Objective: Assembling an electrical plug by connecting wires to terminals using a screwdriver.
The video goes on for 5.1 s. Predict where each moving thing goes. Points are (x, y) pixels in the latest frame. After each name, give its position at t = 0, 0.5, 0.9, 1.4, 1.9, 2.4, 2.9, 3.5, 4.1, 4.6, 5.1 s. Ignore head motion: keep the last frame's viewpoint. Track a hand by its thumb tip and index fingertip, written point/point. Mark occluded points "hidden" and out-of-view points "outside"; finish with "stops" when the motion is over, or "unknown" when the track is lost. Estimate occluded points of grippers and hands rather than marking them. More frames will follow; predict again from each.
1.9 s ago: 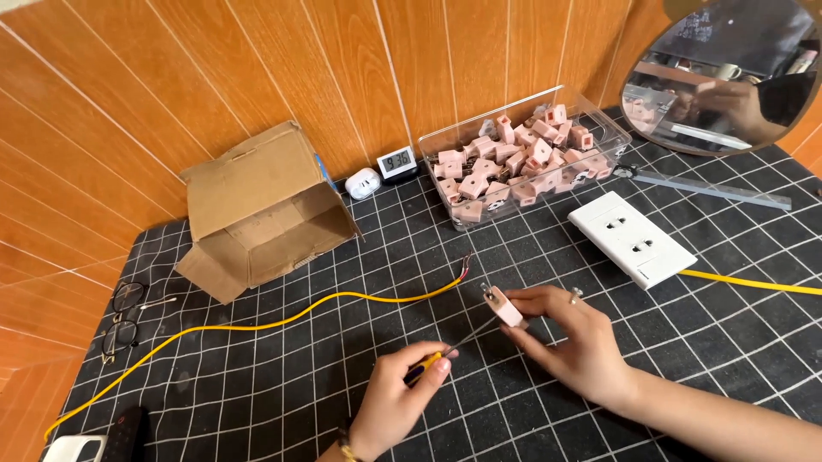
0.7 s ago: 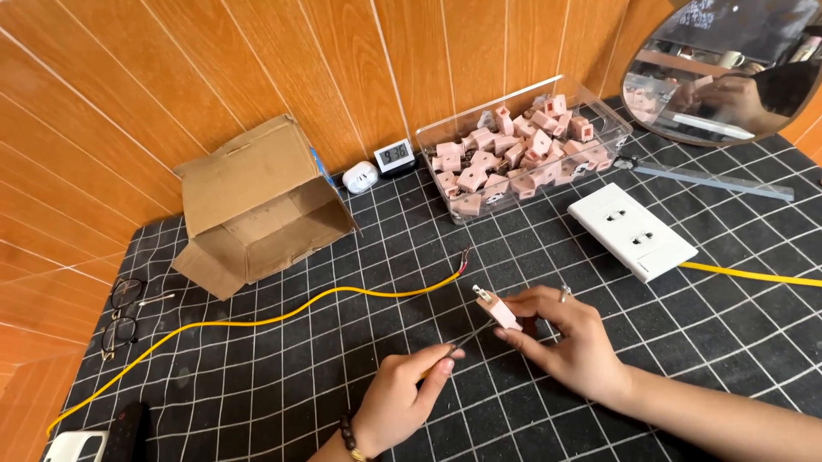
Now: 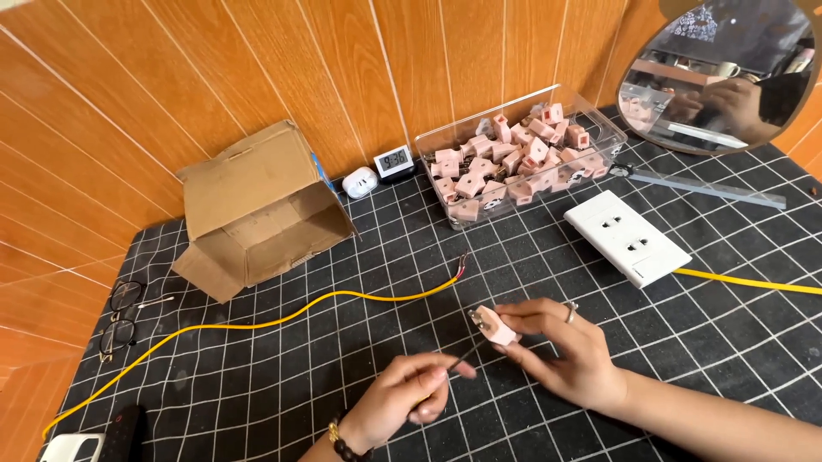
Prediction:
yellow-handled screwdriver: (455, 363) (453, 358) (453, 356) (453, 346) (439, 364) stops
pink electrical plug: (493, 325) (489, 321) (487, 323) (491, 303) (498, 299) (490, 312) (489, 311) (487, 326) (310, 203) (332, 197) (333, 193)
left hand: (445, 371)/(474, 374) (447, 373)/(453, 355) (447, 375)/(451, 352) (449, 363)/(457, 343) (333, 263)/(345, 261) (239, 191)/(250, 165) (245, 190)/(255, 161) (478, 347)/(479, 303) (305, 197)/(297, 182) (323, 196)/(301, 164) (443, 181)/(448, 179)
right hand: (500, 349)/(505, 327) (491, 348)/(499, 331) (491, 348)/(494, 331) (496, 327)/(495, 310) (505, 322)/(505, 307) (495, 332)/(494, 320) (494, 329)/(493, 320) (497, 348)/(489, 327) (493, 338)/(485, 330) (491, 337)/(481, 335) (490, 339)/(482, 342)

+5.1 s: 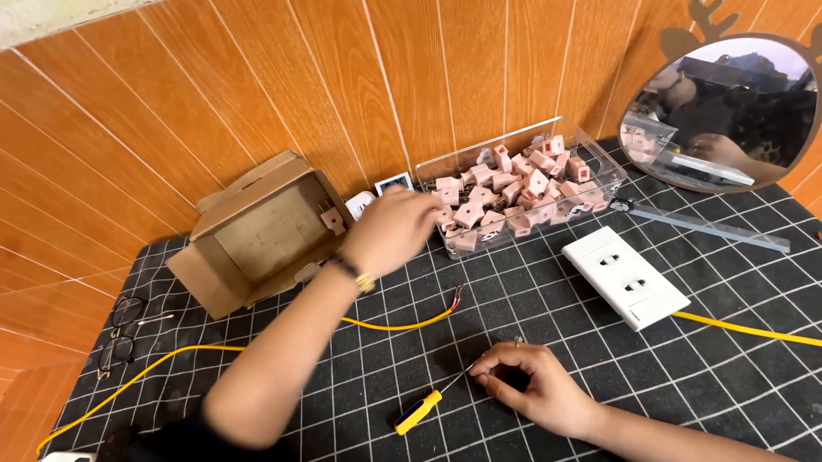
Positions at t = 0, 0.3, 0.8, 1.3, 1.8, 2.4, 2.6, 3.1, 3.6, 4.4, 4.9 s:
yellow-handled screwdriver: (428, 403) (428, 403) (428, 403) (428, 403) (398, 326) (430, 365) (429, 366) (430, 368) (422, 359) stops
pink electrical plug: hidden hidden (478, 229) (492, 378) (517, 315) (506, 325) stops
left hand: (438, 214)/(444, 212) (505, 205)/(488, 219) (503, 270)/(509, 239) (459, 451)/(480, 401) (383, 332)/(399, 322) (424, 377)/(432, 354) (426, 378)/(432, 356) (427, 379)/(434, 355) (410, 367)/(428, 351) (421, 372)/(427, 345) (414, 366)/(424, 350)
right hand: (479, 378)/(471, 380) (482, 383)/(472, 380) (524, 314)/(480, 345) (491, 373)/(472, 376) (533, 304)/(491, 308) (520, 317)/(482, 314) (518, 321)/(482, 318) (506, 335)/(485, 322) (509, 343)/(496, 305) (506, 330)/(490, 310) (505, 335)/(489, 313)

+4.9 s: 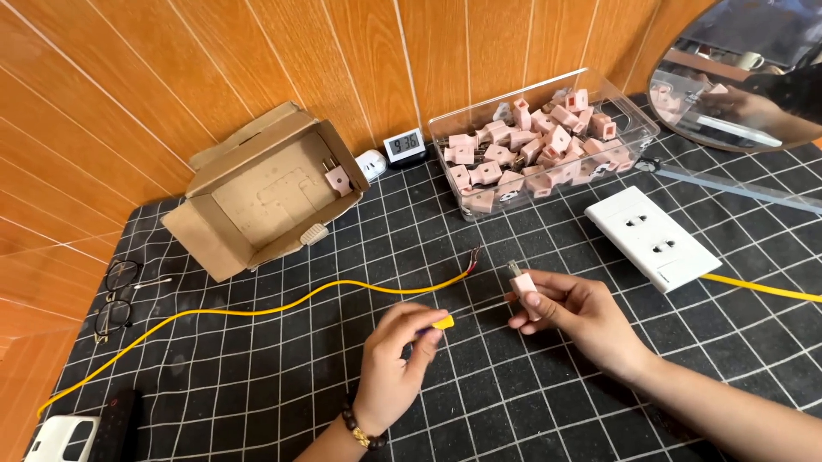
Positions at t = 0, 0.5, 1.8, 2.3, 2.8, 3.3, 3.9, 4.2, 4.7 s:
left hand: (435, 331)/(445, 314) (419, 326)/(439, 323) (449, 342)/(449, 317) (440, 343)/(434, 317) (447, 342)/(450, 323) (418, 336)/(437, 325) (438, 336)/(444, 306) stops
right hand: (529, 298)/(509, 277) (522, 304)/(503, 283) (526, 303)/(510, 276) (549, 281)/(505, 271) (546, 284)/(505, 278) (529, 317)/(510, 271) (530, 302)/(512, 271) stops

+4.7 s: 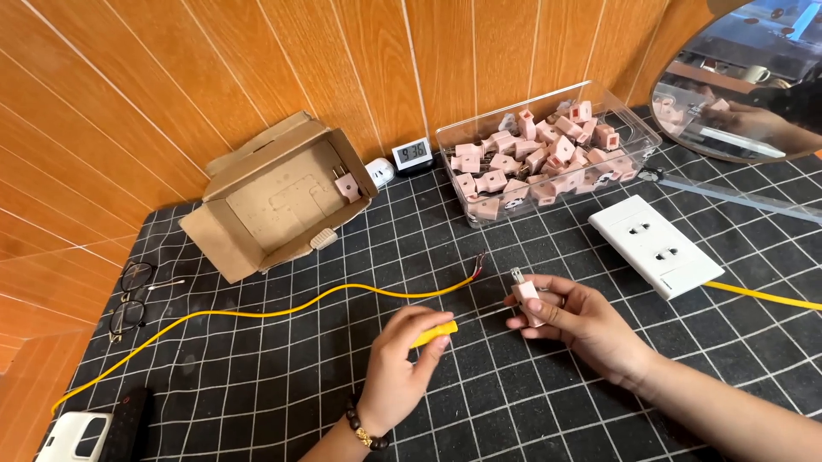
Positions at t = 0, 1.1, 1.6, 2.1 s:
right hand: (531, 305)/(514, 285) (529, 309)/(515, 284) (538, 306)/(545, 288) (532, 313)/(512, 286)

